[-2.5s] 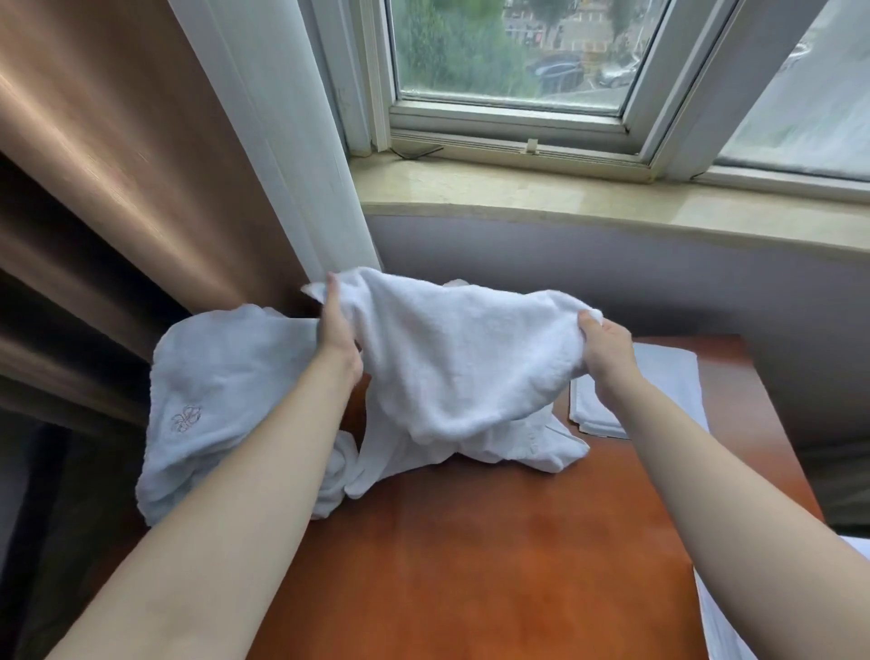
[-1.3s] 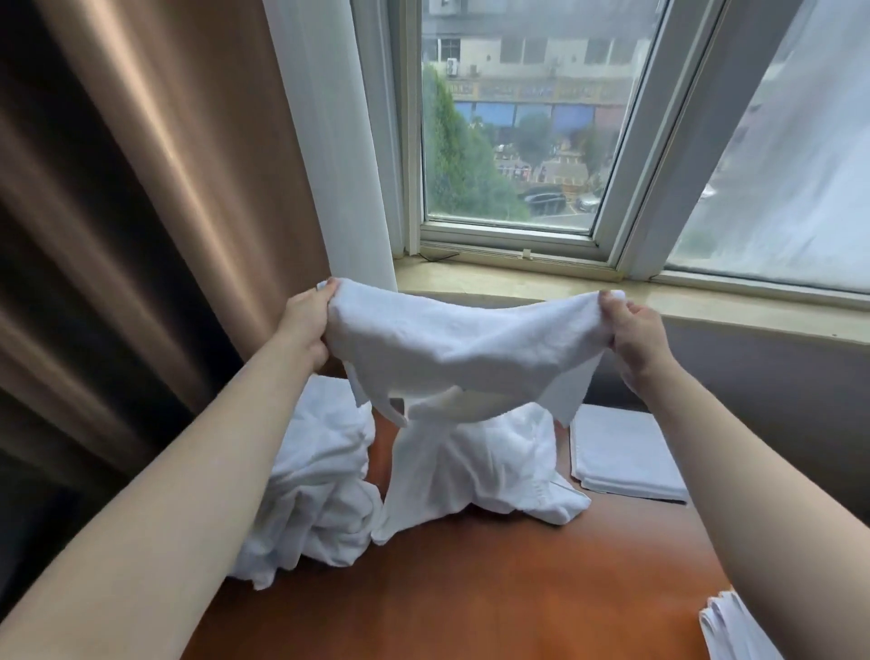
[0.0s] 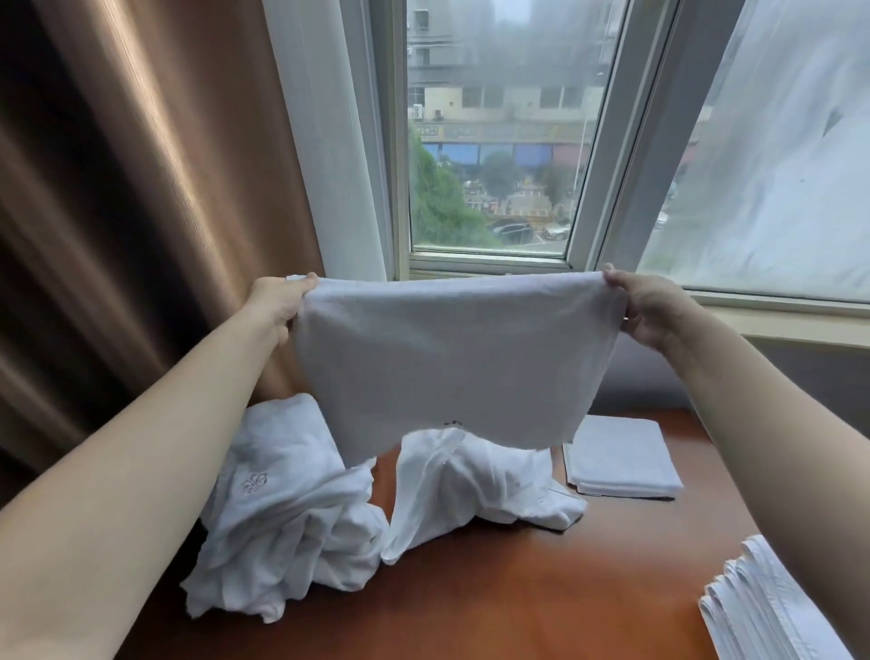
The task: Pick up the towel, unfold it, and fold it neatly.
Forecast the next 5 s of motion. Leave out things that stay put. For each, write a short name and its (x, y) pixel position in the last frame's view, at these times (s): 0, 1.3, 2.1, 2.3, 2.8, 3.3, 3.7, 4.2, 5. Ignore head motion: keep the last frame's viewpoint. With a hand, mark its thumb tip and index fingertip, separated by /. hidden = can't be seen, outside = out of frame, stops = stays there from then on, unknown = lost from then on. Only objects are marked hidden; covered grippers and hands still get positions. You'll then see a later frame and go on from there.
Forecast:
white towel with flower emblem: (455, 357) (496, 480) (497, 648) (491, 619) (488, 622) (492, 659) (492, 659) outside (564, 646)
left hand: (319, 274)/(316, 283) (360, 432)/(362, 439) (371, 552)/(368, 556) (369, 526)/(369, 524) outside (459, 639)/(462, 644) (552, 546)/(547, 547) (586, 551)/(580, 530) (628, 499)/(638, 508)
right hand: (599, 267)/(599, 280) (663, 442)/(673, 445) (602, 537)/(622, 549) (600, 521)/(604, 519) outside/(583, 645) outside outside outside outside

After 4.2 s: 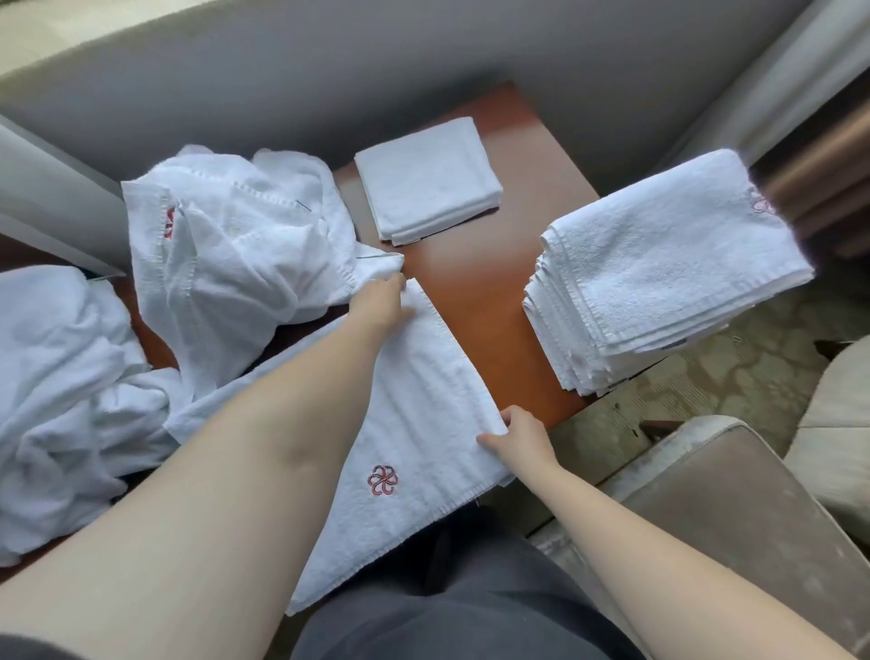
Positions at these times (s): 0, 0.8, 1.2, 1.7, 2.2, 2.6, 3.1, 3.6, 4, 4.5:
white towel with flower emblem: (381, 435) (412, 393) (379, 408) (361, 418) (365, 422) (375, 419) (354, 415) (321, 387) (325, 429) (361, 442)
left hand: (408, 306)/(400, 287) (424, 236)/(439, 240) (336, 257)/(358, 263) (229, 346)/(247, 337) (269, 428)/(251, 434) (313, 443)/(279, 451) (274, 436)/(260, 435) (237, 458)/(211, 409) (207, 459)/(211, 459) (291, 484)/(271, 482)
right hand: (479, 434)/(498, 432) (522, 398)/(543, 414) (448, 453)/(460, 455) (347, 531)/(363, 523) (355, 428)/(374, 409) (387, 392)/(405, 386) (376, 392)/(387, 366) (365, 399)/(337, 348) (341, 398)/(342, 389) (386, 420)/(406, 405)

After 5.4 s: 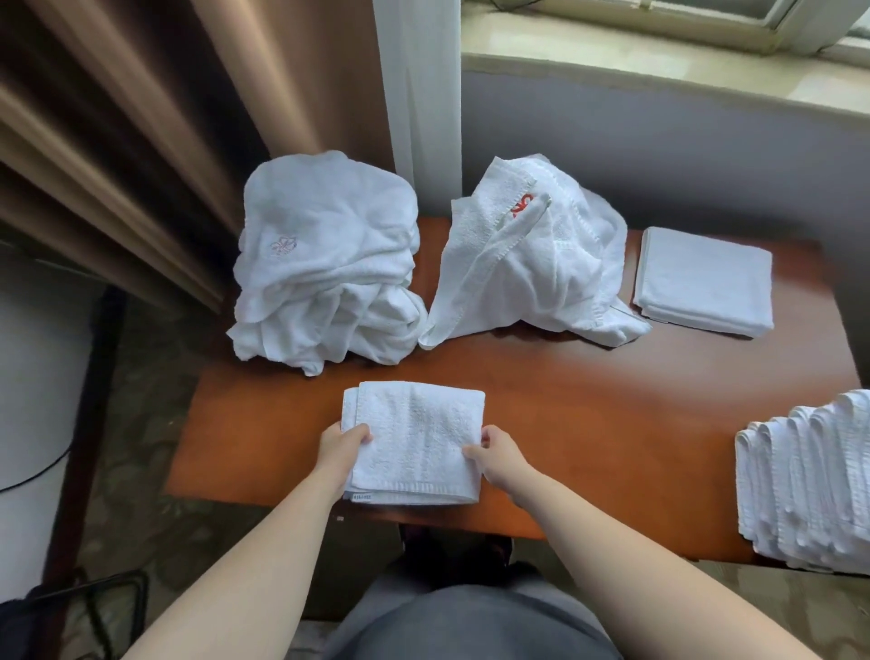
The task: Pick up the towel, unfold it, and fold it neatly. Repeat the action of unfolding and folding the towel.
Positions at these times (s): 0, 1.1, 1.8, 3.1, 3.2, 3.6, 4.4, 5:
white towel with flower emblem: (415, 442) (391, 420) stops
white towel with flower emblem: (523, 252) (523, 252) (523, 252) (507, 217) (508, 199) (498, 235) (519, 202) (497, 221)
left hand: (368, 434)/(370, 424) (420, 299)/(411, 271) (513, 244)/(497, 233) (476, 132)/(479, 136) (472, 99)/(472, 102) (437, 238)/(415, 227) (446, 125)/(452, 144) (421, 183)/(427, 183)
right hand: (470, 449)/(474, 449) (514, 303)/(535, 294) (564, 234)/(573, 225) (591, 187)/(598, 188) (604, 146)/(602, 143) (581, 252)/(602, 268) (681, 156)/(670, 181) (569, 256)/(584, 274)

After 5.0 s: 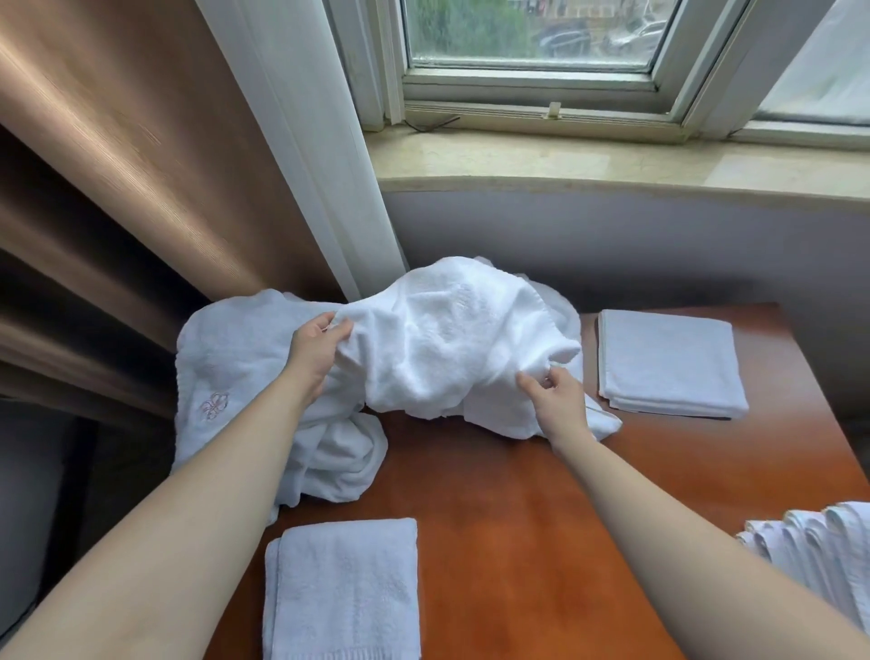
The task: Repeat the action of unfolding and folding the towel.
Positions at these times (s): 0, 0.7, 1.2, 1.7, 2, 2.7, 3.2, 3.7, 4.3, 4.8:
white towel with flower emblem: (442, 337) (455, 314) (449, 314) (451, 317) (480, 344) (501, 323) (508, 329) (550, 339) (568, 443) (551, 601)
left hand: (352, 320)/(358, 320) (254, 185)/(261, 188) (217, 171)/(222, 172) (106, 56)/(126, 81) (163, 131)/(183, 138) (176, 111)/(161, 126) (217, 168)/(195, 110) (316, 251)/(315, 194) (335, 449)/(294, 463) (388, 482)/(373, 493)
right hand: (517, 373)/(536, 391) (642, 194)/(614, 220) (586, 287)/(574, 322) outside outside outside outside outside (865, 461)/(850, 455) (733, 480)/(754, 502)

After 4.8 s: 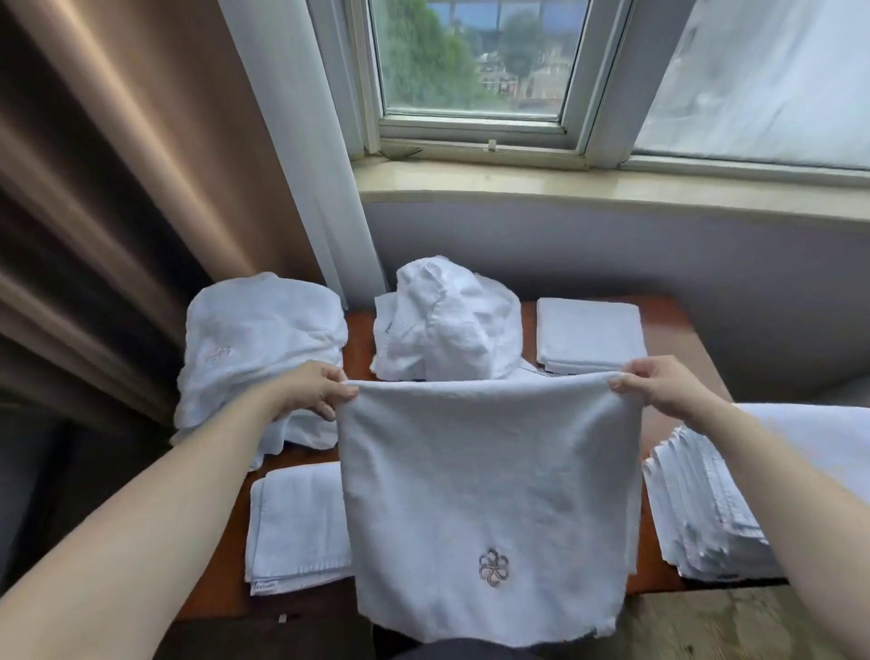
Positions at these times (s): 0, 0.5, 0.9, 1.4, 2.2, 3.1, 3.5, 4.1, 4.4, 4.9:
white towel with flower emblem: (489, 504) (485, 470) (485, 462) (488, 474) (494, 464) stops
left hand: (358, 392)/(346, 399) (372, 378)/(370, 373) (438, 520)/(438, 515) (426, 584)/(427, 569) (409, 473)/(412, 472) (405, 558)/(409, 553) (410, 559)/(414, 559) (413, 540)/(415, 538) (390, 479)/(400, 466) (407, 471)/(398, 474)
right hand: (612, 384)/(625, 397) (585, 381)/(590, 365) (556, 509)/(559, 505) (588, 592)/(577, 563) (586, 458)/(580, 451) (622, 552)/(618, 538) (630, 558)/(614, 535) (588, 508)/(604, 510) (588, 472)/(579, 448) (594, 469)/(597, 467)

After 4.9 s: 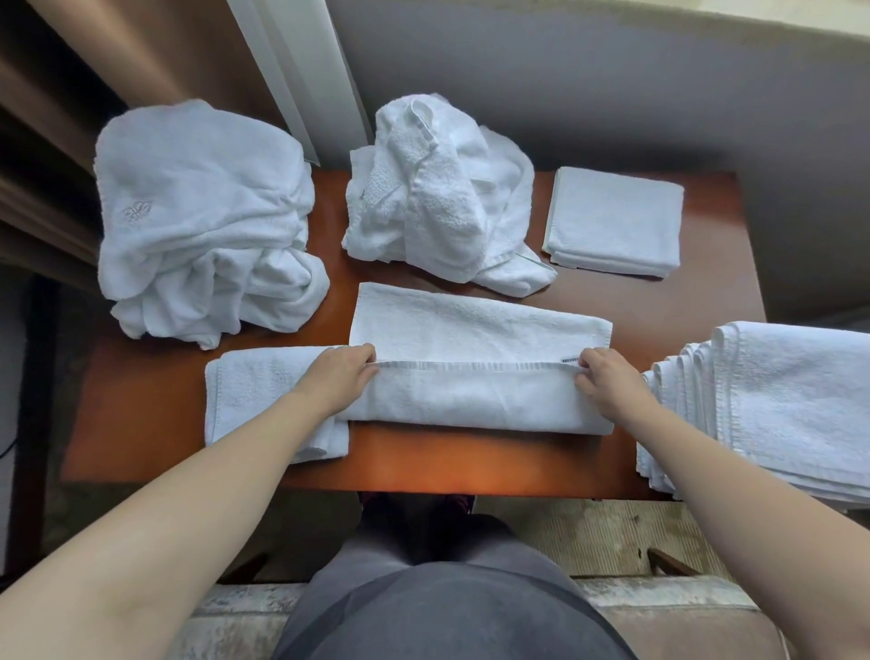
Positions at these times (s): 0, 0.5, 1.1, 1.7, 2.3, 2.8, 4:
white towel with flower emblem: (480, 365) (480, 363) (481, 344) (503, 41) (472, 103) (487, 354) (472, 387)
left hand: (375, 363)/(365, 365) (374, 368)/(363, 365) (350, 322)/(334, 317) outside outside (255, 277)/(288, 271) (381, 310)/(384, 291)
right hand: (585, 376)/(588, 374) (572, 371)/(573, 371) (608, 322)/(639, 333) outside outside (714, 280)/(689, 289) (550, 335)/(578, 310)

